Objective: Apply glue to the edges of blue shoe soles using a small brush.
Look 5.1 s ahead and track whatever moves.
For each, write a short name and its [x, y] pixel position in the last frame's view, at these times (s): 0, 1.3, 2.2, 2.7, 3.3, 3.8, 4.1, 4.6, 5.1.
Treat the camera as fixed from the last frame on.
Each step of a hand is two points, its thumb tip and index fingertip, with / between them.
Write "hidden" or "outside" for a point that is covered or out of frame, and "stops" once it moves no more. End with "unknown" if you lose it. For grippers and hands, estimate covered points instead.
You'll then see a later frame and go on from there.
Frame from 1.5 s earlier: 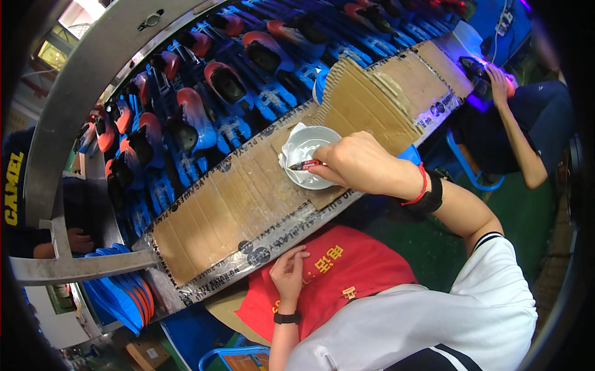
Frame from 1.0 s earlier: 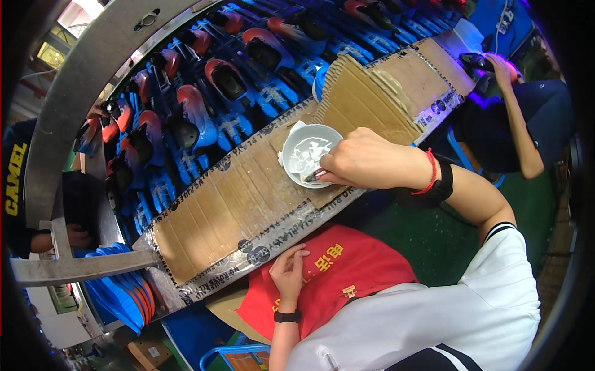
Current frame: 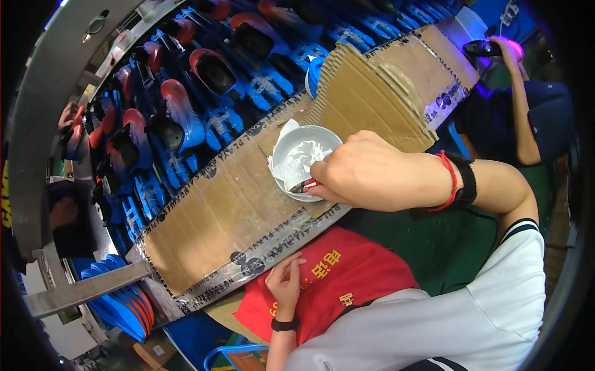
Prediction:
red-handled cutting pliers: [308, 185] [305, 188] [340, 189] [322, 182] [323, 178] [317, 173] [305, 180] [311, 170] [302, 163]
wet white cloth: [294, 171] [286, 188] [312, 197] [301, 178] [303, 170] [303, 166] [299, 165] [301, 168] [296, 168]
right hand: [315, 195]/[338, 178] [311, 198]/[336, 180] [351, 197]/[377, 181] [330, 189]/[350, 175] [327, 187]/[348, 172] [323, 180]/[344, 168] [315, 189]/[332, 174] [319, 177]/[339, 163] [310, 170]/[331, 157]

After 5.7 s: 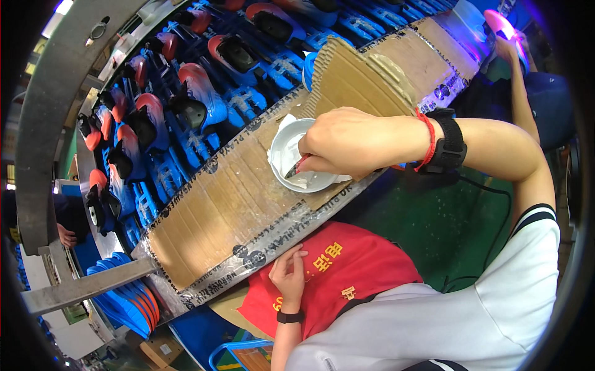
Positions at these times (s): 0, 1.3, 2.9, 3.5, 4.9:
red-handled cutting pliers: [297, 166] [345, 154] [347, 157] [321, 179] [343, 167]
wet white cloth: [289, 161] [315, 156] [319, 156] [301, 175] [317, 161]
right hand: [307, 168]/[323, 154] [370, 156]/[372, 150] [356, 164]/[376, 155] [331, 184]/[343, 174] [355, 173]/[371, 164]

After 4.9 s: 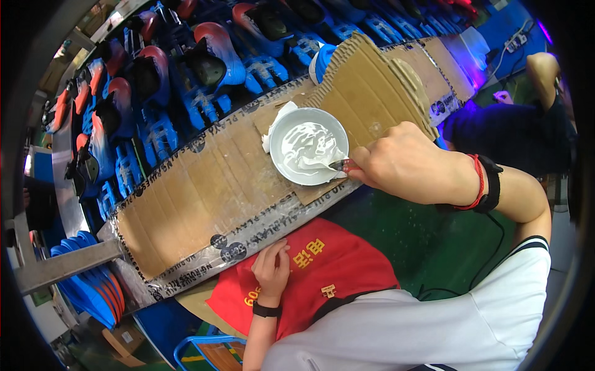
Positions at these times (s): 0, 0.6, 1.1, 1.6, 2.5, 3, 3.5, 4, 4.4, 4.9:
red-handled cutting pliers: [345, 165] [325, 180] [346, 172] [356, 176] [326, 162] [338, 174] [342, 156] [328, 133] [330, 115] [356, 139]
wet white cloth: [318, 154] [298, 166] [313, 168] [316, 165] [305, 153] [306, 169] [313, 162] [307, 136] [308, 128] [331, 145]
right hand: [358, 174]/[375, 167] [336, 191]/[357, 180] [355, 184]/[374, 171] [370, 188]/[380, 172] [334, 169]/[353, 159] [354, 174]/[357, 169] [352, 162]/[362, 150] [342, 138]/[354, 131] [350, 118]/[349, 106] [367, 142]/[387, 133]

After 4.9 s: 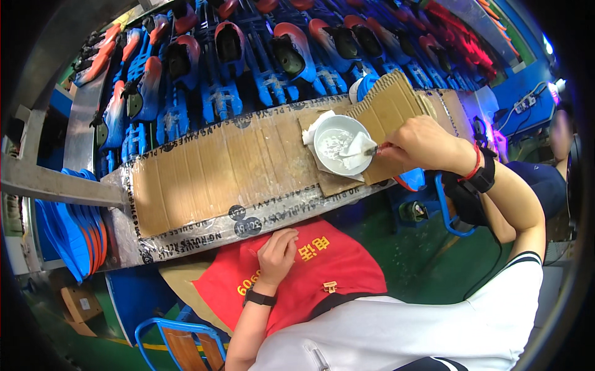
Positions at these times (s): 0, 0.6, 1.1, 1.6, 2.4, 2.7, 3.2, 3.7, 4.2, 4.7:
red-handled cutting pliers: [377, 149] [379, 153] [351, 115] [357, 131] [363, 118] [341, 117] [333, 137] [340, 118] [333, 134] [325, 150]
wet white cloth: [356, 150] [352, 148] [335, 131] [338, 142] [347, 130] [327, 131] [331, 148] [326, 132] [330, 155] [328, 158]
right hand: [386, 153]/[401, 150] [385, 156]/[400, 154] [361, 119]/[367, 106] [371, 137]/[376, 126] [380, 122]/[384, 112] [360, 115]/[364, 110] [354, 134]/[356, 129] [349, 124]/[362, 114] [345, 142]/[350, 138] [349, 149]/[354, 144]

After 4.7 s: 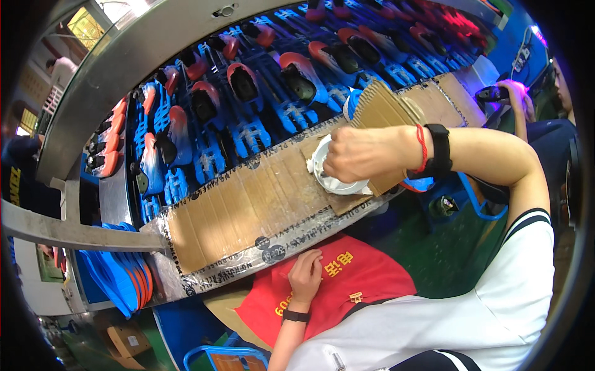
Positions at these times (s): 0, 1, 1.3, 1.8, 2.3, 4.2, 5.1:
red-handled cutting pliers: [325, 173] [356, 165] [364, 163] [355, 156] [353, 157] [362, 181] [357, 139]
wet white cloth: [330, 180] [336, 171] [343, 175] [342, 174] [343, 171] [349, 184] [340, 150]
right hand: [348, 167]/[350, 161] [372, 180]/[376, 175] [382, 158]/[384, 152] [364, 158]/[374, 142] [358, 156]/[371, 148] [368, 181]/[382, 175] [366, 145]/[375, 134]

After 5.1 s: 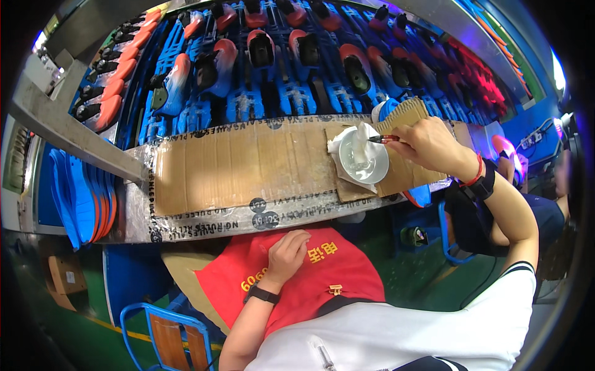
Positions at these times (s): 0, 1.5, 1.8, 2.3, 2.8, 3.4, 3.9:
red-handled cutting pliers: [385, 139] [387, 129] [380, 113] [360, 121] [357, 118] [407, 82] [420, 150]
wet white cloth: [363, 144] [358, 131] [352, 116] [341, 134] [343, 137] [340, 132] [340, 132]
left hand: [304, 241]/[307, 236] [304, 242]/[307, 235] [304, 242]/[307, 235] [304, 242]/[308, 235] [303, 243]/[307, 236] [300, 240]/[304, 234] [264, 252]/[269, 246]
right hand: [392, 147]/[402, 141] [401, 138]/[407, 130] [389, 120]/[396, 112] [368, 123]/[365, 116] [362, 120]/[360, 115] [415, 93]/[410, 83] [422, 154]/[424, 155]

